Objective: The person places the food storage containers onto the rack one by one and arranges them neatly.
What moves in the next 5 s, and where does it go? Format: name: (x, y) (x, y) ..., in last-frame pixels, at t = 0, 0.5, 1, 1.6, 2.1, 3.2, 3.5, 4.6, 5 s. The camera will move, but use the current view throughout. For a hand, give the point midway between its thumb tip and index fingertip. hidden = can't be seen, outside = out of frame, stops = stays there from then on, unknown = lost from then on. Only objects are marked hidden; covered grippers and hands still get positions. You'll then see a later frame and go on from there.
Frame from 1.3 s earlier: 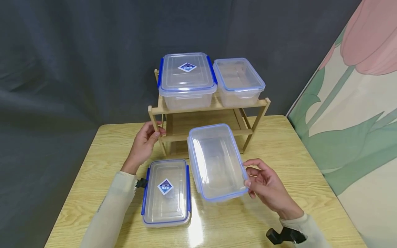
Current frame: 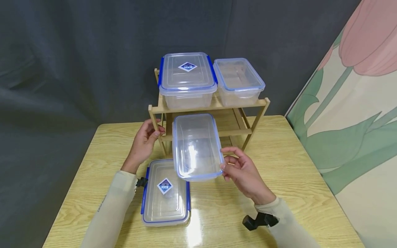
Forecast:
clear container with light blue lid rim: (198, 147) (196, 141) (194, 136) (193, 133) (194, 130) (192, 123) stops
right hand: (225, 160) (223, 151) (220, 143) (218, 137) (218, 133) (215, 126) (215, 127) (213, 149) (210, 160)

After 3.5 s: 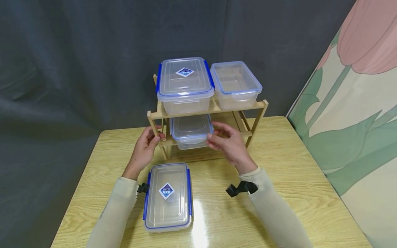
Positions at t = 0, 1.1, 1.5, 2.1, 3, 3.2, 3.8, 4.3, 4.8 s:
right hand: (214, 130) (212, 152) (210, 163) (203, 181) (197, 206) (196, 208) (193, 211) (189, 210) (192, 209)

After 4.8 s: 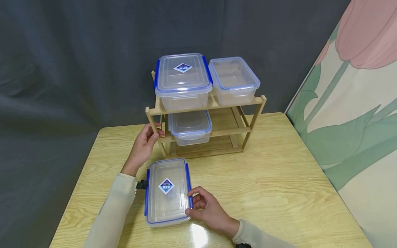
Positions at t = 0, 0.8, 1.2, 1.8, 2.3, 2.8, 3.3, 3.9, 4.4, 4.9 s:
clear container with dark blue clips and diamond label: (169, 192) (169, 192) (171, 192) (176, 191) (180, 192) (188, 189) (200, 187) (219, 182) (233, 173) (244, 162)
right hand: (191, 205) (192, 202) (193, 202) (199, 200) (206, 202) (215, 200) (230, 200) (250, 197) (265, 192) (276, 183)

